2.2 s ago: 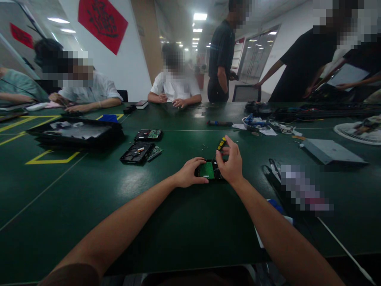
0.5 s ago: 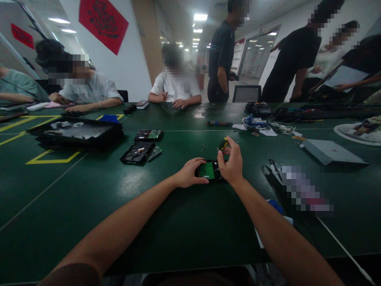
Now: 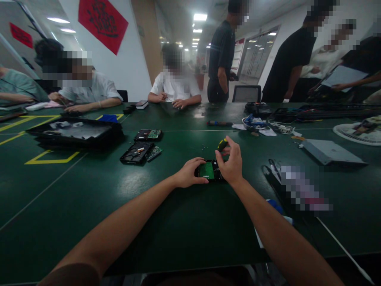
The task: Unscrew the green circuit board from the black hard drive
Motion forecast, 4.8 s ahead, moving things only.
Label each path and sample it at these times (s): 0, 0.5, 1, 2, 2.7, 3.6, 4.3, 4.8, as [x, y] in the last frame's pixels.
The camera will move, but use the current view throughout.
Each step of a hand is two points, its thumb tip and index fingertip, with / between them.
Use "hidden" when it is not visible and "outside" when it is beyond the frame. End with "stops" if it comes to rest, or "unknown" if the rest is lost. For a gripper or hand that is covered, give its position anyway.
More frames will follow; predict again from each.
right hand: [219, 152]/[228, 136] [221, 152]/[228, 135] [224, 151]/[229, 136] [223, 146]/[221, 144] [227, 142]/[218, 147] [229, 141]/[215, 148] [229, 142]/[216, 147] [227, 143]/[220, 147]

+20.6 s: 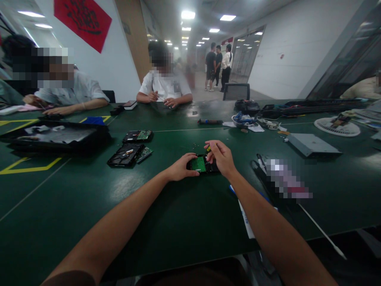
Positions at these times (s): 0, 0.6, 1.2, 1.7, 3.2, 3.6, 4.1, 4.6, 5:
yellow and black screwdriver: [208, 150] [207, 149] [210, 147] [208, 152] [204, 157] [206, 159] [210, 150] [212, 142] [212, 143]
right hand: [212, 143]/[207, 143] [211, 144]/[206, 145] [214, 142]/[212, 141] [206, 153]/[204, 149] [201, 157]/[201, 156] [201, 158]/[201, 157] [210, 154]/[207, 144] [210, 145]/[216, 131] [210, 147]/[214, 132]

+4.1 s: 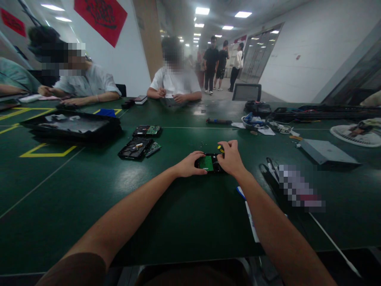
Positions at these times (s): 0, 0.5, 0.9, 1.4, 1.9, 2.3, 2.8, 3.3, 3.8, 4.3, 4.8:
yellow and black screwdriver: [221, 150] [226, 141] [225, 142] [225, 142] [223, 143] [222, 143] stops
right hand: [221, 153]/[219, 143] [223, 145]/[230, 131] [223, 146]/[228, 131] [221, 147]/[230, 131] [219, 148]/[227, 132] stops

